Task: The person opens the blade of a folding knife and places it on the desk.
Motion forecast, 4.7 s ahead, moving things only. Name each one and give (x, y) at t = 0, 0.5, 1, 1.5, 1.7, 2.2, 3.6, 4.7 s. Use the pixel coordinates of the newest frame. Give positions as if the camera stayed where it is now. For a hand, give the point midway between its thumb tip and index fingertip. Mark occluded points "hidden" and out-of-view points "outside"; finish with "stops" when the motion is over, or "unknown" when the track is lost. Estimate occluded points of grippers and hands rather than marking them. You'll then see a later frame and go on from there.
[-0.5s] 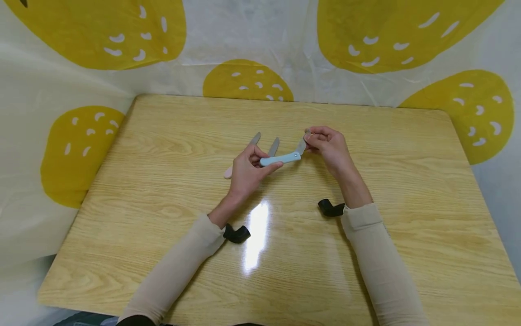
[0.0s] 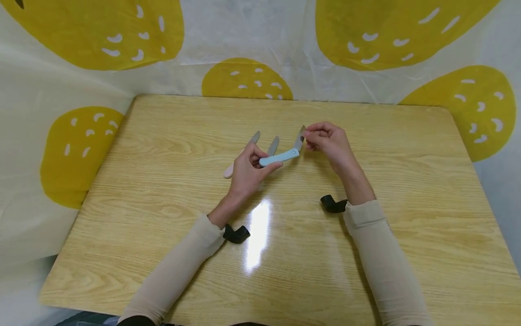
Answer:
light blue folding knife: (287, 155) (287, 155) (289, 157) (289, 158) (289, 157) (287, 151) (294, 157) (295, 165)
left hand: (279, 161) (279, 161) (286, 161) (285, 163) (285, 163) (283, 159) (289, 173) (295, 184)

